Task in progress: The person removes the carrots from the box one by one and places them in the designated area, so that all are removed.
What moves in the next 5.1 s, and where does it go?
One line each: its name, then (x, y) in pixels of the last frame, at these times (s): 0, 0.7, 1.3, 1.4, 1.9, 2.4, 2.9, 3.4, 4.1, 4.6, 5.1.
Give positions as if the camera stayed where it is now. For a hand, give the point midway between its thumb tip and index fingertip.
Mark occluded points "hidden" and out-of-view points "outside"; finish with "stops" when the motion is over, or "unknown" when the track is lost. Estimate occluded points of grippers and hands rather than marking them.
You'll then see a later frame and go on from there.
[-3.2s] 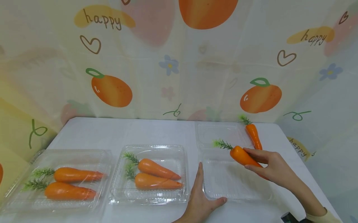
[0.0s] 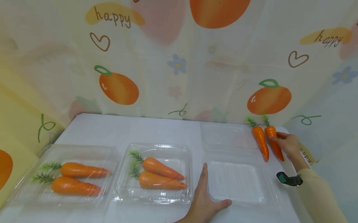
left hand: (214, 179) (213, 180) (211, 181) (211, 180) (222, 184) (213, 187) (182, 179) (153, 165) (127, 163) (123, 169) (129, 173)
right hand: (268, 135) (268, 136) (270, 131) (271, 130) (268, 130) (260, 134) (246, 142) (230, 150) (207, 158) (187, 171) (181, 177)

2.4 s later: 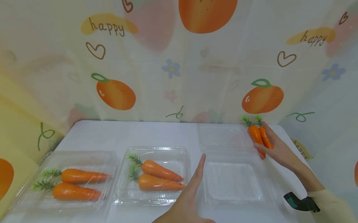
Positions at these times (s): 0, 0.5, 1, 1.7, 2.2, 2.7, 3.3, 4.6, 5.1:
left hand: (208, 185) (177, 178) (149, 166) (124, 165) (122, 171) (128, 175) (126, 177) (130, 183) (124, 182)
right hand: (254, 133) (240, 140) (225, 149) (203, 158) (184, 171) (178, 177) (178, 182) stops

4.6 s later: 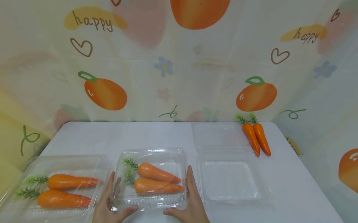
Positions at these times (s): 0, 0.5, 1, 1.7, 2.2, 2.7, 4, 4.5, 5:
clear plastic clamshell box: (150, 179) (149, 179) (149, 177) (149, 174) (147, 173) (149, 167) (152, 157) (154, 160) (155, 165)
left hand: (123, 186) (116, 186) (109, 184) (122, 183) stops
right hand: (175, 185) (174, 183) (174, 180) (170, 165) (171, 146) (179, 120) (177, 109) (180, 119) (179, 124)

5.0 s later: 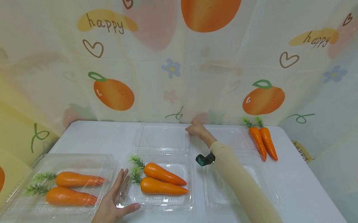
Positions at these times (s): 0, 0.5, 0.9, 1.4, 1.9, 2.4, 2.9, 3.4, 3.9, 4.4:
right hand: (184, 126) (184, 125) (177, 124) (171, 131) (168, 140) (161, 153) (156, 160) (154, 167) (152, 170) (151, 170)

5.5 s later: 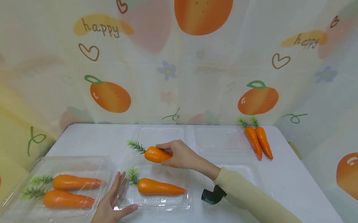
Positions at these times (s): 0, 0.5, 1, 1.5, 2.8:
orange toy carrot with green leaves: (163, 157) (170, 157) (184, 149) (198, 142) (237, 132)
right hand: (155, 155) (162, 153) (176, 145) (192, 137) (232, 126)

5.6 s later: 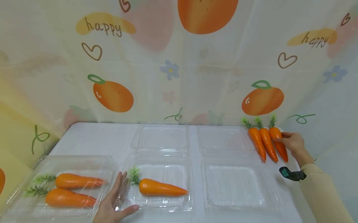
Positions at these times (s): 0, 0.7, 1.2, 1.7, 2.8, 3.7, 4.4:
right hand: (275, 136) (278, 136) (278, 133) (273, 126) (240, 125) (221, 137) (208, 142)

